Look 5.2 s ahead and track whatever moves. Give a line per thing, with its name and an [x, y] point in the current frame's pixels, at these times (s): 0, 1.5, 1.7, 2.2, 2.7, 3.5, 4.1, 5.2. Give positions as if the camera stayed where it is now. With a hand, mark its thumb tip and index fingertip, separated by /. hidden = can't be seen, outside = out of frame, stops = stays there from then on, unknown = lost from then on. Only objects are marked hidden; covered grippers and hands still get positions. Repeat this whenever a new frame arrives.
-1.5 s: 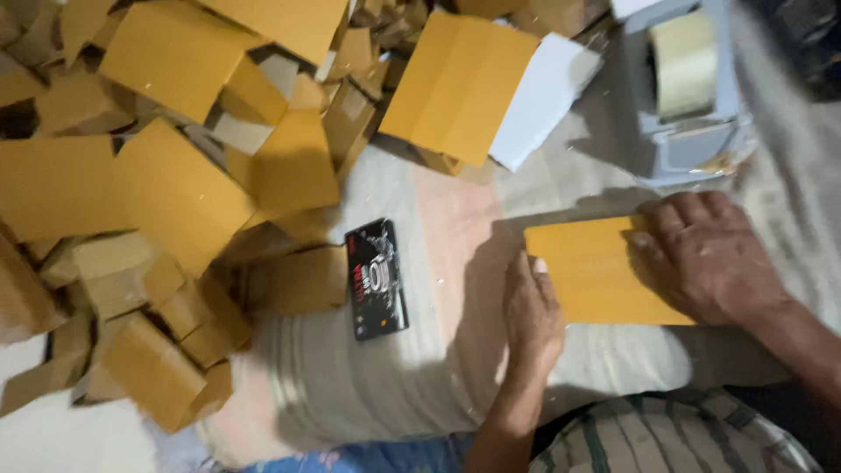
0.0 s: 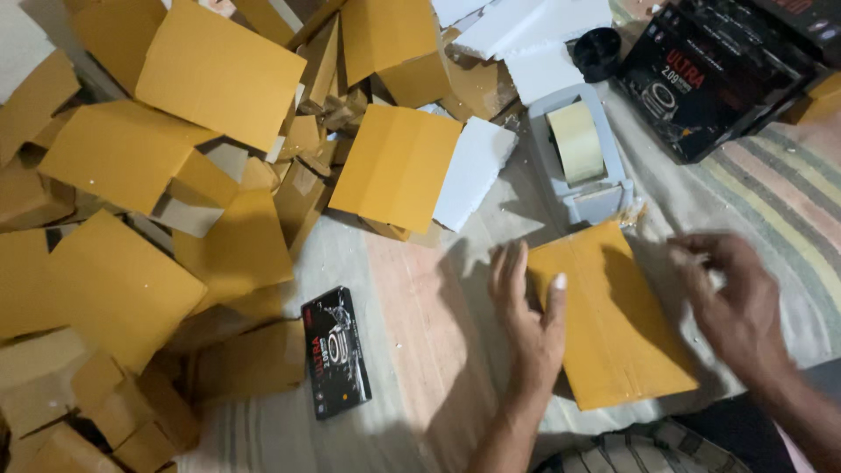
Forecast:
yellow cardboard box: [611, 315] [543, 325] [543, 325] [543, 325] [543, 325] [543, 325] [543, 325] [547, 332]
strip of clear tape: hidden [594, 201] [603, 232] [617, 230] [614, 236] [635, 246] [522, 254] [525, 260]
left hand: [558, 278]/[523, 247] [607, 246]/[605, 220] [575, 237]/[589, 217] [608, 200]/[608, 210] [601, 201]/[606, 208] [631, 223]/[621, 226] [501, 261]/[490, 245] [501, 275]/[483, 268]
right hand: [676, 257]/[678, 245] [607, 197]/[636, 172] [620, 229]/[645, 208] [623, 234]/[623, 244] [633, 238]/[626, 247] [638, 264]/[634, 270] [535, 245]/[512, 206] [550, 291]/[572, 250]

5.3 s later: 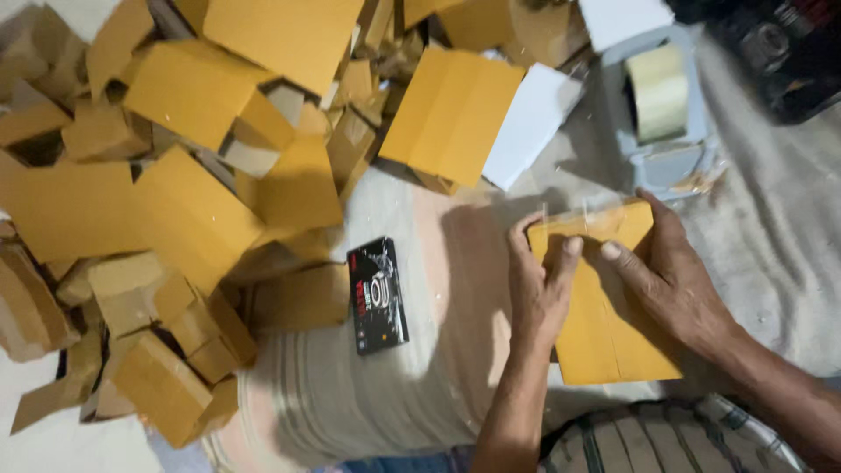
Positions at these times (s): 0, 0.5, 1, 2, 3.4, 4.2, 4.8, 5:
yellow cardboard box: [605, 292] [618, 270] [626, 261] [631, 298] [553, 323] [535, 303] stops
strip of clear tape: [589, 221] [610, 220] [627, 243] hidden hidden hidden hidden hidden
left hand: [575, 238]/[545, 216] [580, 251]/[557, 224] [615, 267]/[549, 238] [584, 294]/[577, 282] [522, 300]/[492, 258] [457, 282]/[465, 287] [450, 282]/[452, 283] [453, 281]/[462, 283]
right hand: [606, 251]/[640, 198] [652, 231]/[671, 177] [630, 261]/[685, 207] [652, 288]/[683, 255] [612, 265]/[618, 265] [559, 267]/[570, 211] [502, 279]/[486, 225] [557, 252]/[565, 201]

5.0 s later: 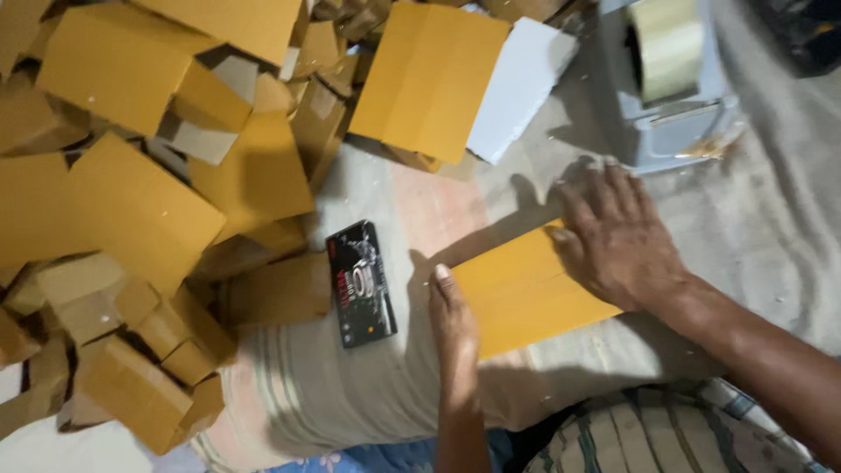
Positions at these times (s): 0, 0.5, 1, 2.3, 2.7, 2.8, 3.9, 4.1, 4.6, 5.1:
yellow cardboard box: [531, 289] [532, 288] [521, 294] [534, 267] [557, 281] [574, 290] [588, 318] [588, 321] [614, 309] [624, 278]
left hand: [439, 272]/[449, 270] [439, 269]/[450, 266] [430, 337]/[425, 281] [419, 304]/[430, 274] [485, 255]/[490, 244] [495, 286]/[495, 261] [509, 358]/[483, 305] [500, 363]/[479, 313] [577, 412]/[476, 314] [577, 359]/[519, 313]
right hand: [553, 237]/[561, 178] [482, 268]/[472, 207] [571, 308]/[580, 242] [578, 288]/[604, 212] [639, 300]/[669, 228] [659, 272]/[682, 215] [643, 223]/[681, 153] [670, 241]/[661, 192] [743, 274]/[641, 225] [473, 333]/[477, 253]

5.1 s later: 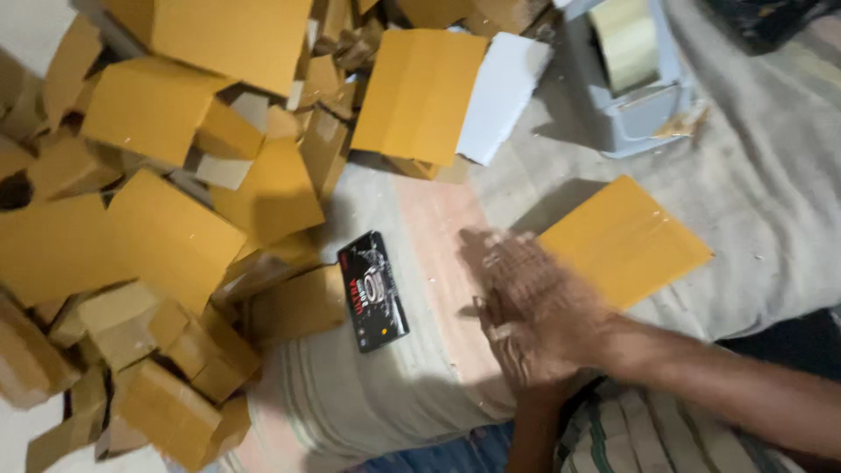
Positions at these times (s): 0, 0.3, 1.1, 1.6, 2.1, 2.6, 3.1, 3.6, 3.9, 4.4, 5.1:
yellow cardboard box: [611, 250] [607, 261] [677, 295] hidden outside hidden hidden hidden hidden hidden hidden
black ULTRA smartwatch box: [372, 290] [372, 290] [372, 290] [372, 290] [372, 290] [372, 290] [380, 284] [557, 203] [542, 199] stops
yellow cardboard box: [418, 97] [418, 97] [418, 97] [418, 97] [418, 97] [418, 97] [418, 97] [418, 97] [418, 97] [406, 119] [503, 210]
left hand: [581, 336]/[523, 301] [599, 327]/[520, 284] [575, 297]/[545, 250] [642, 277]/[627, 252] [654, 286]/[641, 250] [615, 304]/[597, 281] [437, 287]/[406, 270] [535, 257]/[526, 204] [444, 163]/[467, 165] [363, 171]/[397, 171] [426, 223]/[451, 231]
right hand: [474, 309]/[472, 236] [548, 280]/[529, 214] [794, 316]/[756, 272] unknown

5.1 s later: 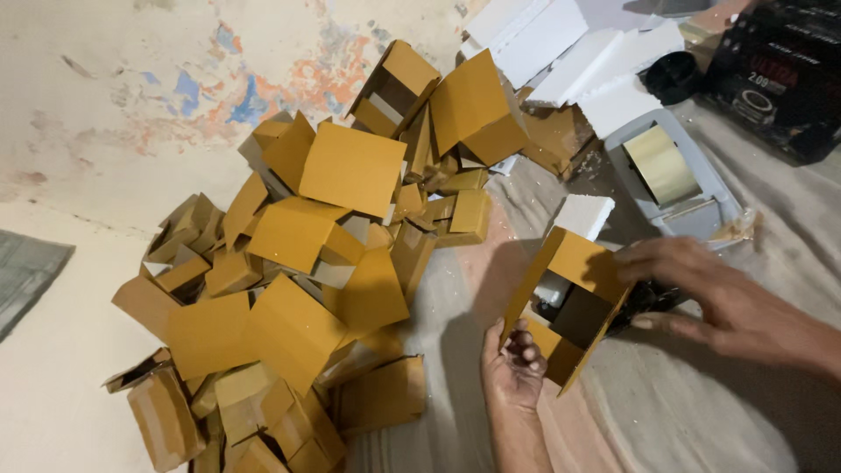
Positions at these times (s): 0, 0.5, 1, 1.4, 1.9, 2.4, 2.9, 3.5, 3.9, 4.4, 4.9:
yellow cardboard box: [565, 309] [583, 317] [611, 310] [651, 389] [643, 369] [645, 378] [664, 394] [651, 388] [640, 391] stops
white foam sheet: [581, 218] [581, 218] [581, 218] [581, 218] [581, 218] [581, 218] [581, 218] [581, 218] [559, 227] [567, 219] [674, 392]
left hand: [496, 319]/[519, 327] [539, 337]/[504, 314] [591, 381]/[528, 350] [586, 471]/[557, 418] [622, 392]/[572, 348] [602, 395]/[587, 353] [625, 406]/[574, 345] [565, 412]/[560, 349] [557, 400]/[545, 335] [547, 398]/[543, 335] [541, 402]/[539, 339]
right hand: [653, 322]/[633, 283] [626, 326]/[644, 302] [675, 342]/[670, 271] [764, 424]/[711, 376] [724, 359]/[691, 337] [736, 390]/[696, 353] [719, 435]/[714, 406] [693, 361]/[674, 338] [528, 291]/[502, 293] [577, 273]/[514, 247] [730, 428]/[665, 369]

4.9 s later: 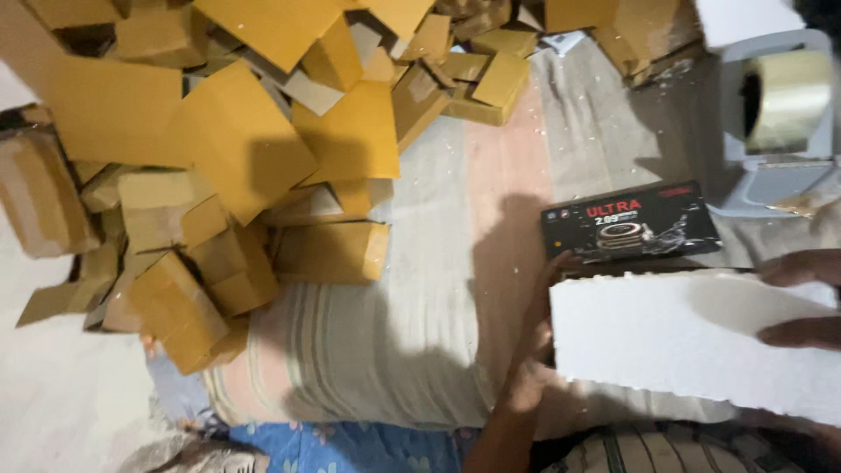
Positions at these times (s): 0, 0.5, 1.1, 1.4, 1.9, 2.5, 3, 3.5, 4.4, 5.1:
black ULTRA smartwatch box: [629, 229] [629, 229] [629, 229] [629, 229] [629, 229] [637, 227] [599, 176] [640, 309] [643, 315] [629, 314]
yellow cardboard box: [669, 334] [663, 332] [662, 329] [650, 332] [653, 324] [646, 337] [642, 333] [657, 325] [656, 324] [644, 311]
white foam sheet: [690, 342] [643, 329] [653, 329] [643, 325] [647, 323] [632, 325] [626, 324] [671, 313] hidden hidden
left hand: [569, 317]/[573, 250] [565, 314]/[581, 268] [680, 382]/[683, 305] [627, 344]/[681, 313] [654, 340]/[652, 339] [638, 224]/[633, 169] [593, 232]/[578, 142] [681, 376]/[635, 260] [751, 379]/[744, 315] [674, 335]/[666, 331]
right hand: [738, 389]/[706, 320] [701, 396]/[678, 326] [691, 409]/[714, 268] [751, 345]/[801, 288] [755, 324]/[763, 315] [755, 346]/[762, 313] [755, 343]/[752, 315] [734, 348]/[731, 322] [751, 324]/[749, 293] [752, 311]/[749, 293]

